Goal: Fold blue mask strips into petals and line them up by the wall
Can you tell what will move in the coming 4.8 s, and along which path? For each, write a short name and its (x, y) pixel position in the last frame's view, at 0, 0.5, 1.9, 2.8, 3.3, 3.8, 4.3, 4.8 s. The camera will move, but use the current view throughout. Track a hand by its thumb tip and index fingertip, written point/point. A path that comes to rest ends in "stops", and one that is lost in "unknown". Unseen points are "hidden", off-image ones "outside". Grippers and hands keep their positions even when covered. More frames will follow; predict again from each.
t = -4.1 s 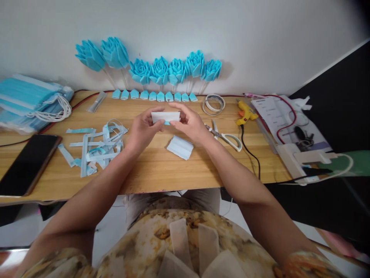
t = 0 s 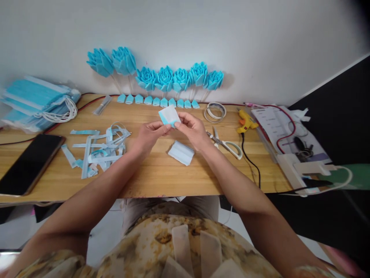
blue and white mask piece (petal): (169, 117) (176, 123) (172, 132) (171, 131) (170, 133) (169, 133) (175, 124) (174, 125)
right hand: (174, 124)/(171, 117) (171, 129)/(171, 124) (178, 127)/(173, 127) (179, 121)/(171, 123) (172, 126)/(174, 133) (171, 127)/(172, 133) (174, 123)/(178, 128) (178, 117)/(177, 127)

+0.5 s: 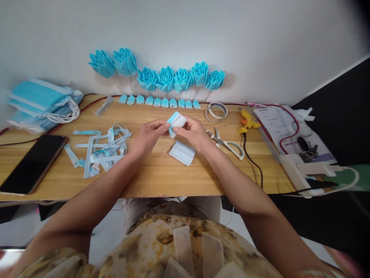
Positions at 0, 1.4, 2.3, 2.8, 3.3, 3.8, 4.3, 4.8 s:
blue and white mask piece (petal): (176, 123) (173, 132) (172, 131) (171, 133) (170, 133) (176, 124) (174, 125) (172, 120)
right hand: (171, 129)/(172, 124) (178, 127)/(174, 127) (179, 121)/(172, 123) (173, 126)/(175, 132) (171, 127)/(173, 132) (174, 123)/(178, 127) (179, 117)/(178, 127) (174, 127)/(176, 113)

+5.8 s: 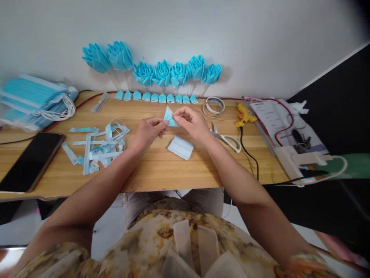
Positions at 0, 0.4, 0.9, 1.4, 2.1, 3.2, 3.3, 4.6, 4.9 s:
blue and white mask piece (petal): (169, 117) (176, 123) (173, 119) (172, 119) (174, 122) (177, 132) (176, 131) (173, 128) (175, 129)
left hand: (170, 122)/(168, 128) (171, 125)/(168, 131) (174, 122)/(171, 127) (173, 123)/(168, 129) (175, 127)/(171, 135) (180, 132)/(173, 139) (179, 131)/(173, 138) (177, 128)/(171, 135) (178, 128)/(172, 136)
right hand: (174, 118)/(174, 118) (172, 122)/(180, 127) (171, 118)/(179, 123) (179, 125)/(171, 122) (176, 127)/(177, 125) (179, 127)/(174, 129) (180, 127)/(173, 128) (177, 125)/(179, 129) (178, 126)/(180, 129)

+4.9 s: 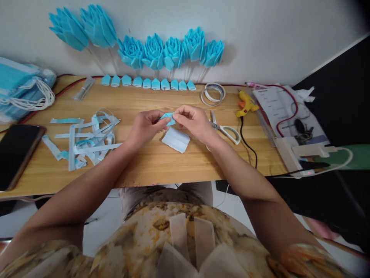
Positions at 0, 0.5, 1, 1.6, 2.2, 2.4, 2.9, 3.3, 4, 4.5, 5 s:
blue and white mask piece (petal): (168, 119) (167, 118) (168, 119) (168, 118) (166, 115) (167, 116) (167, 116) (170, 120) (172, 126) stops
left hand: (172, 118)/(166, 127) (171, 117)/(165, 124) (171, 111)/(165, 122) (173, 116)/(166, 123) (169, 116)/(163, 120) (169, 117)/(164, 120) (169, 117)/(165, 122) (171, 121)/(166, 126) (176, 127)/(168, 130) stops
right hand: (172, 115)/(175, 119) (174, 109)/(173, 115) (171, 117)/(174, 121) (171, 117)/(174, 120) (211, 98)/(211, 103) (211, 122)/(209, 122) (213, 120)/(208, 122) (218, 115)/(216, 117) (181, 126)/(173, 124) stops

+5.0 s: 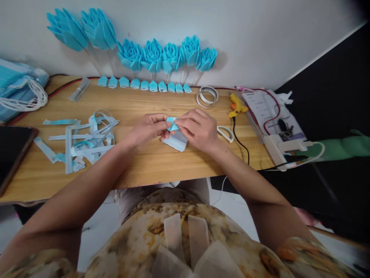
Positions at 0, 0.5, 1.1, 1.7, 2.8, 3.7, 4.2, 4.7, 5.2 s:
blue and white mask piece (petal): (172, 124) (171, 125) (167, 113) (170, 114) (174, 121) (168, 117) (133, 105) (102, 94) hidden
left hand: (175, 125)/(171, 128) (173, 123)/(168, 128) (173, 119)/(167, 121) (172, 119)/(165, 124) (170, 123)/(168, 127) (164, 118)/(167, 102) unknown
right hand: (180, 125)/(173, 124) (179, 120)/(171, 110) (174, 112)/(170, 100) (175, 118)/(170, 104) (172, 117)/(170, 106) (179, 108)/(174, 105) (179, 109)/(175, 108) (178, 109)/(174, 111) (177, 111)/(173, 113)

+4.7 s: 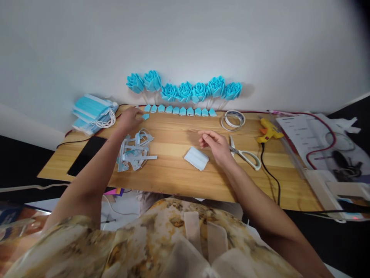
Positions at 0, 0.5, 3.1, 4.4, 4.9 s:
right hand: (201, 134)/(198, 134) (200, 136)/(197, 136) (199, 137)/(195, 137) (200, 154)/(200, 152) (201, 159)/(202, 160)

